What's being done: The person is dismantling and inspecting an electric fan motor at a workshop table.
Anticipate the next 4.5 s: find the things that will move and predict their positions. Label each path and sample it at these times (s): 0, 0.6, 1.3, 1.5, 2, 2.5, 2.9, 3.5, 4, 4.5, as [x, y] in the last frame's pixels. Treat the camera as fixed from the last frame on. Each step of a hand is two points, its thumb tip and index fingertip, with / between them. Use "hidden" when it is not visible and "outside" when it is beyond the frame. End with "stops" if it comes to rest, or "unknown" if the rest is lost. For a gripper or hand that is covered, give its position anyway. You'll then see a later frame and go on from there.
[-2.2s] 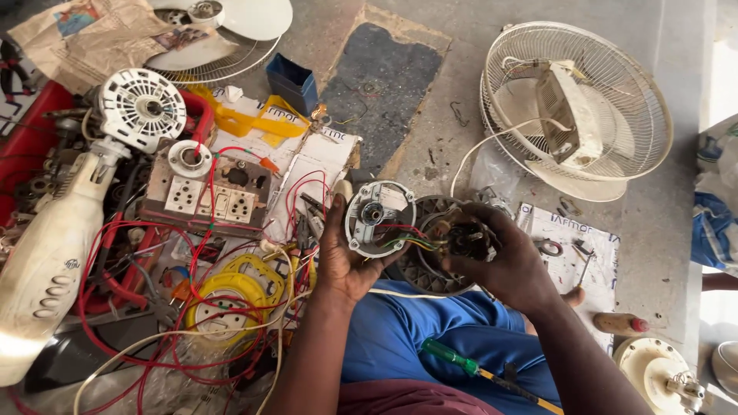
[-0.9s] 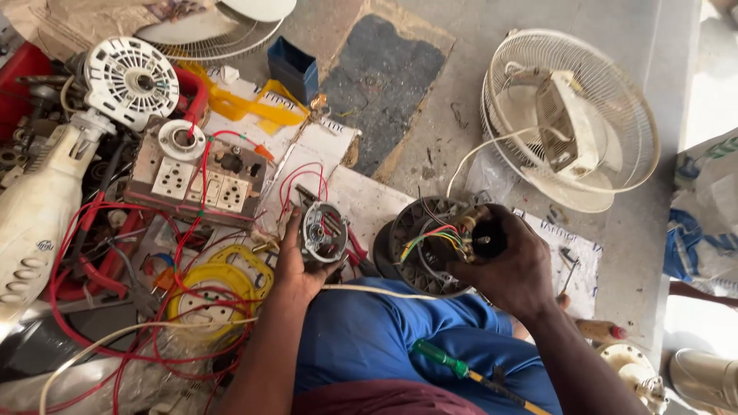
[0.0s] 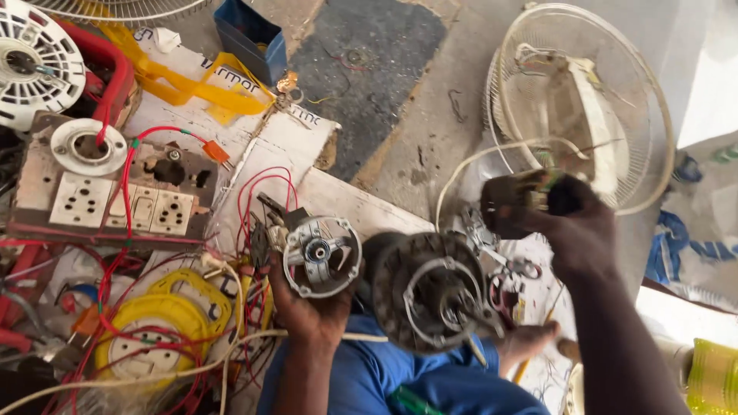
grey motor end cover with white gear: [322, 256] [341, 260] [330, 244] [336, 223] [391, 241] [410, 257] [332, 224] [334, 232] [338, 229] [337, 214]
motor stator with coloured wires: [533, 202] [413, 178] stops
left hand: [272, 256]/[305, 228] [292, 254]/[336, 240] [293, 245]/[320, 226] [319, 240]/[313, 206] [387, 280]/[362, 210] [388, 277]/[399, 228] [294, 217]/[313, 203] [326, 224]/[317, 222] [322, 230]/[315, 225] [338, 256]/[323, 238]
right hand: [512, 217]/[533, 183] [394, 197]/[425, 159] [423, 189]/[437, 167] [419, 216]/[418, 195] [422, 270]/[413, 240] [464, 278]/[461, 257] [510, 327]/[506, 303] [528, 342]/[529, 322] [483, 346]/[478, 318] [475, 327]/[465, 301]

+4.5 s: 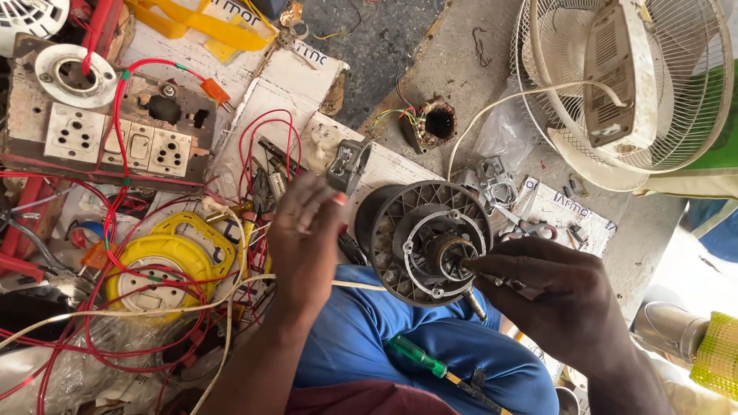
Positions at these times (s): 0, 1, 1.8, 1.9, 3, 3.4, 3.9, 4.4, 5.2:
motor rotor with steel shaft: [457, 258] [574, 275] [553, 255] [552, 251] [542, 201] [549, 176] [586, 147] stops
round spoked metal motor end cover: [445, 254] [452, 252] [436, 244] [435, 244] [429, 243] [430, 235] [433, 223] [453, 222] [453, 222]
left hand: [339, 200]/[323, 180] [472, 301]/[442, 214] [463, 296]/[439, 203] [462, 294]/[440, 203] [472, 259]/[444, 177] [477, 259]/[449, 178] [477, 266]/[461, 174] [230, 171]/[198, 137] [236, 196]/[225, 197]
right hand: [483, 288]/[475, 260] [591, 335]/[602, 284] [590, 261]/[575, 255] [587, 258]/[562, 250] [555, 191]/[545, 199] [554, 187]/[540, 199] [603, 276]/[599, 273] [507, 289]/[510, 289] [554, 329]/[547, 329]

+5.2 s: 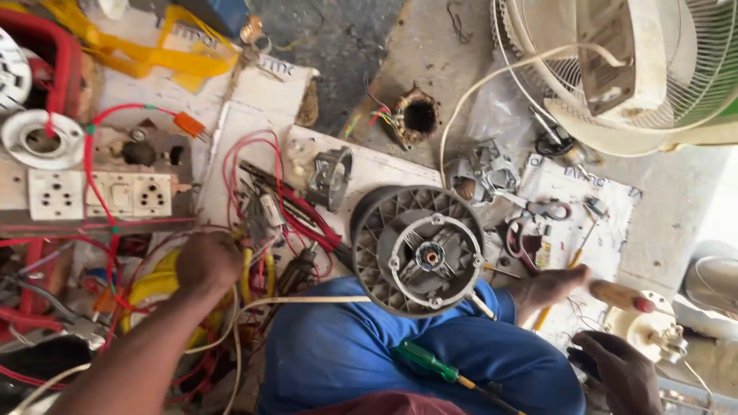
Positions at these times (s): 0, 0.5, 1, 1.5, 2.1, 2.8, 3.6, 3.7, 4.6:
round spoked metal motor end cover: [435, 259] [435, 259] [449, 237] [450, 245] [460, 230] [458, 236] [468, 232] stops
small yellow-handled screwdriver: [246, 263] [277, 282] [509, 272] [489, 271] [490, 259] [492, 245] hidden hidden hidden
left hand: [239, 244]/[230, 246] [299, 310]/[306, 304] [449, 314]/[467, 188] [484, 325]/[444, 205] [477, 285]/[455, 196] [476, 311]/[448, 202] [468, 288]/[445, 198] [463, 281]/[444, 197] [462, 307]/[454, 196]
right hand: [587, 339]/[581, 338] [577, 368]/[558, 328] [538, 304]/[520, 274] [505, 286]/[494, 265] [486, 285]/[474, 251] [492, 255]/[473, 239] [478, 288]/[472, 261] [475, 293]/[470, 264] [505, 284]/[497, 260]

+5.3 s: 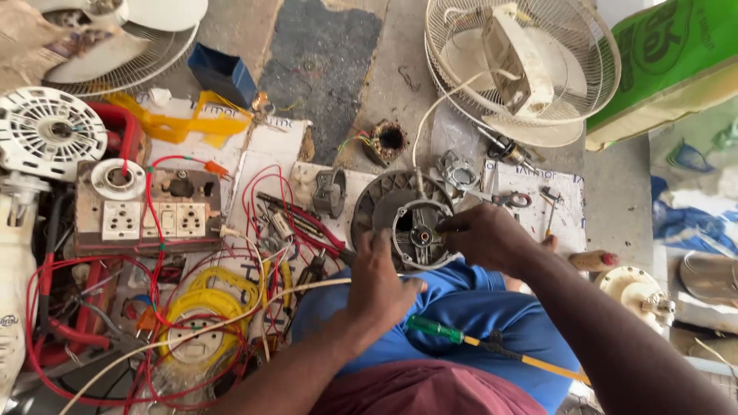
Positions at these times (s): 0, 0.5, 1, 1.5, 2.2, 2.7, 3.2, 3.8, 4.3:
round spoked metal motor end cover: [422, 234] [427, 241] [427, 242] [418, 216] [417, 243] stops
small yellow-handled screwdriver: hidden [443, 237] hidden hidden [440, 265] hidden hidden [427, 258] [444, 271]
left hand: [425, 284]/[386, 221] [438, 286]/[399, 207] [436, 284]/[409, 205] [425, 251]/[411, 198] [424, 281]/[394, 206] [429, 285]/[400, 210] [423, 278]/[401, 209] [422, 285]/[399, 208] [430, 282]/[402, 211]
right hand: [449, 236]/[439, 229] [451, 227]/[442, 234] [441, 223]/[448, 231] [406, 249]/[413, 248] [449, 277]/[443, 265] [442, 279]/[431, 265] [430, 283]/[423, 276] [433, 256]/[429, 263] [439, 277]/[433, 262]

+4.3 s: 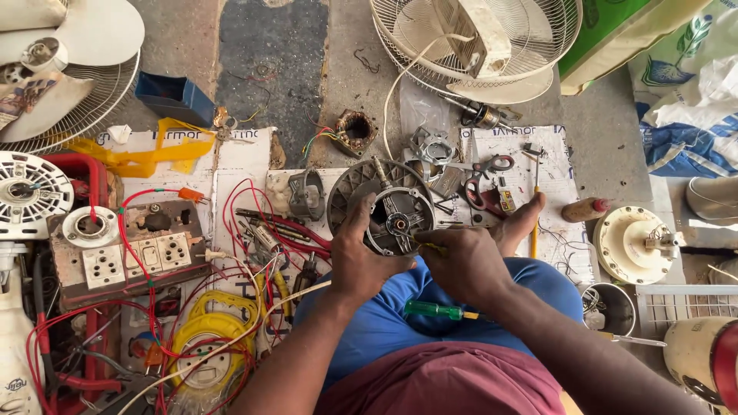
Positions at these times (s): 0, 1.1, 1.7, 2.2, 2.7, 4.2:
round spoked metal motor end cover: [399, 221] [394, 221] [385, 214] [377, 208] [397, 214] [400, 212]
small yellow-handled screwdriver: [429, 244] [435, 245] [386, 176] [412, 205] [438, 235] [430, 232]
left hand: [416, 258]/[374, 195] [423, 265]/[358, 206] unknown
right hand: [425, 251]/[417, 237] [440, 249]/[433, 237] [394, 202]/[391, 186] [421, 206]/[419, 194] [441, 242]/[435, 230] [435, 239]/[430, 234]

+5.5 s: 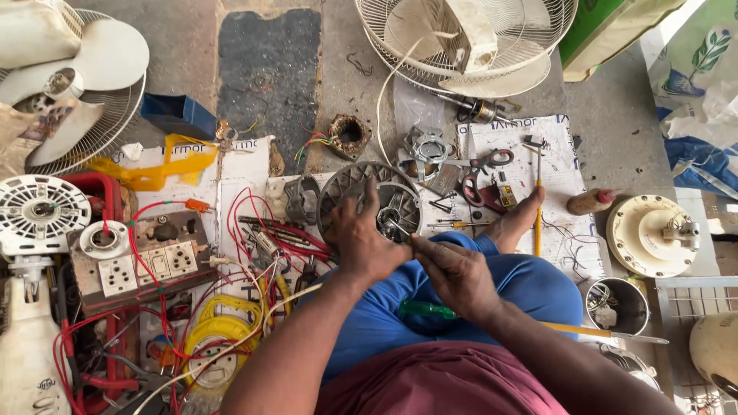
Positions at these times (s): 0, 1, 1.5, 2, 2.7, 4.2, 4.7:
round spoked metal motor end cover: [391, 214] [389, 225] [394, 230] [398, 232] [408, 228] [518, 188] [519, 183]
small yellow-handled screwdriver: [408, 236] [480, 225] [449, 226] [455, 231] [467, 225] [561, 197] [459, 231]
small bronze bushing: [373, 222] [373, 222] [373, 222] [373, 222] [346, 218] hidden hidden
left hand: [410, 247]/[370, 176] [361, 266]/[325, 209] [354, 251]/[334, 207] [361, 251]/[337, 198] [352, 237]/[320, 199] [265, 278]/[245, 275] [276, 274]/[261, 267]
right hand: [420, 261]/[415, 239] [448, 229]/[457, 235] [418, 235]/[425, 232] [423, 236]/[428, 227] [435, 232]/[435, 228] [543, 192]/[540, 194] [458, 239]/[456, 227]

